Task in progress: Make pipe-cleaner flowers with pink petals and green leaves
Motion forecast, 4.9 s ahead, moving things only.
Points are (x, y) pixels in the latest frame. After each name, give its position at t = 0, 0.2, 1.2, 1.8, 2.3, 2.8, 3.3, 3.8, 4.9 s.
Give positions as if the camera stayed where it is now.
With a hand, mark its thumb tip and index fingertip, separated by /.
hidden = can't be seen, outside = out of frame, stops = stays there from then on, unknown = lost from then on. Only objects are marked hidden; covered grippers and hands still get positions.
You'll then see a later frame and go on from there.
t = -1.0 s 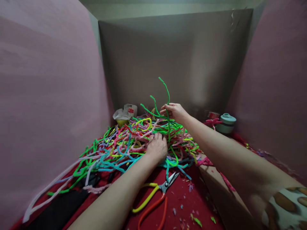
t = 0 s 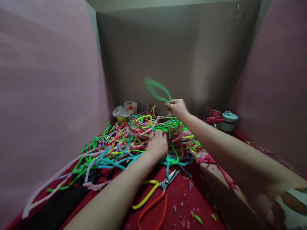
green pipe cleaners: (169, 102) (209, 50) (197, 136) (201, 161) (199, 164) (195, 159) (200, 166) (193, 164) (183, 163)
left hand: (167, 140)/(165, 136) (170, 141)/(166, 135) (189, 148)/(186, 149) (206, 168)/(196, 160) (203, 170)/(203, 171) (192, 162)/(195, 163) (196, 172)/(192, 171) (190, 170)/(193, 162) (184, 152)/(176, 156)
right hand: (167, 104)/(166, 108) (189, 67)/(186, 68) (200, 153)/(195, 151) (201, 166)/(201, 173) (203, 161)/(197, 174) (200, 158)/(197, 175) (206, 163)/(200, 172) (193, 172)/(198, 181) (198, 183)/(192, 191)

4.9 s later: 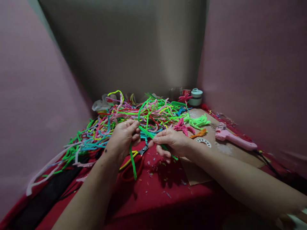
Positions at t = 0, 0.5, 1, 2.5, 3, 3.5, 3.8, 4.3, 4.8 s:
green pipe cleaners: (143, 130) (135, 128) (144, 132) (157, 134) (156, 132) (148, 133) (147, 135) (154, 130) (145, 130)
left hand: (143, 123)/(137, 127) (134, 122)/(128, 124) (145, 124)/(140, 130) (159, 134)/(155, 140) (156, 131)/(156, 130) (136, 118)/(134, 130) (127, 115)/(123, 120) (137, 117)/(137, 119) (146, 121)/(142, 128)
right hand: (153, 141)/(150, 147) (155, 146)/(148, 148) (156, 131)/(149, 143) (153, 140)/(162, 142) (154, 134)/(161, 139) (152, 137)/(154, 142) (152, 138)/(153, 142) (154, 132)/(155, 137) (151, 143)/(147, 145)

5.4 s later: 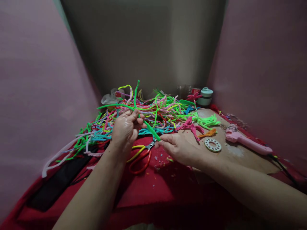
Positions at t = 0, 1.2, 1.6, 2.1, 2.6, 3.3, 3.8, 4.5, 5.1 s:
green pipe cleaners: (141, 119) (153, 121) (155, 121) (159, 123) (162, 126) (159, 129) (161, 118) (159, 126) (157, 122)
left hand: (139, 110)/(137, 113) (156, 115)/(151, 123) (157, 117)/(153, 124) (160, 120)/(159, 127) (159, 128)/(163, 122) (159, 130)/(148, 135) (150, 128)/(151, 125) (162, 127)/(157, 132) (157, 122)/(156, 126)
right hand: (160, 143)/(157, 150) (155, 120)/(154, 129) (157, 126)/(157, 129) (162, 124)/(161, 128) (165, 126)/(164, 129) (164, 133)/(167, 141) (168, 119)/(166, 126) (164, 132)/(169, 141) (161, 128)/(166, 138)

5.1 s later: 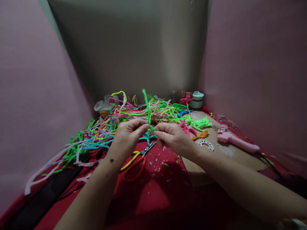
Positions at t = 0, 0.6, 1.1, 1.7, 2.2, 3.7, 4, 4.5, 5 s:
green pipe cleaners: (150, 127) (143, 129) (151, 135) (153, 137) (153, 137) (153, 138) (151, 137) (150, 134) (151, 131)
left hand: (150, 126)/(149, 131) (141, 126)/(135, 132) (151, 134)/(147, 141) (152, 133)/(150, 138) (150, 132)/(149, 134) (151, 127)/(147, 133) (148, 123)/(145, 128) (150, 123)/(142, 132) (157, 130)/(152, 137)
right hand: (153, 132)/(159, 142) (156, 143)/(168, 149) (154, 128)/(147, 128) (156, 137)/(158, 145) (149, 137)/(152, 145) (150, 142)/(151, 146) (150, 143)/(152, 147) (151, 142)/(151, 146) (153, 139)/(153, 143)

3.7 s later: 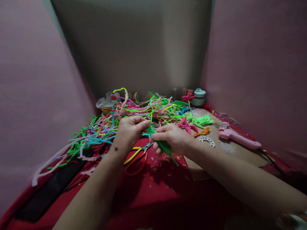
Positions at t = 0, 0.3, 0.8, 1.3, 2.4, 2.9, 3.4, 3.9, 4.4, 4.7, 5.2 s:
green pipe cleaners: (154, 134) (153, 133) (151, 130) (152, 127) (151, 130) (152, 131) (156, 136) (158, 133) (155, 125) stops
left hand: (153, 123)/(149, 129) (150, 119)/(146, 124) (152, 119)/(144, 127) (159, 126)/(153, 133) (142, 116)/(135, 126) (139, 115)/(137, 107) (158, 137)/(159, 139) (158, 137)/(157, 140) (150, 127)/(152, 128) (155, 129)/(156, 130) (156, 129)/(156, 130)
right hand: (152, 137)/(152, 141) (151, 138)/(153, 142) (152, 138)/(153, 142) (154, 135)/(154, 139) (153, 136)/(154, 141) (155, 137)/(157, 141) (157, 139)/(160, 142) (156, 137)/(160, 140) (159, 120)/(160, 127) (159, 126)/(161, 129) (160, 129)/(161, 134)

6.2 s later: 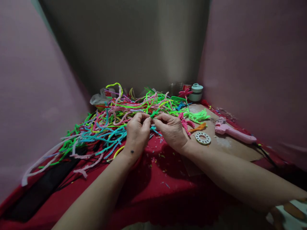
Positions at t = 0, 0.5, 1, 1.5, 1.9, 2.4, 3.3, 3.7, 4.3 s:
green pipe cleaners: (153, 116) (153, 121) (150, 125) (144, 107) (140, 112) (141, 116) (144, 117) (142, 114) (180, 101)
left hand: (150, 119)/(151, 120) (146, 127)/(150, 129) (144, 132)/(148, 135) (139, 112)/(137, 115) (152, 124)/(150, 127) (146, 117)/(143, 122) (151, 121)/(146, 128) (149, 119)/(146, 125) (134, 112)/(135, 114)
right hand: (155, 121)/(156, 127) (156, 122)/(156, 128) (152, 131)/(151, 135) (154, 122)/(153, 127) (150, 130)/(151, 136) (149, 133)/(155, 139) (150, 134)/(155, 139) (150, 131)/(152, 138) (172, 108)/(173, 115)

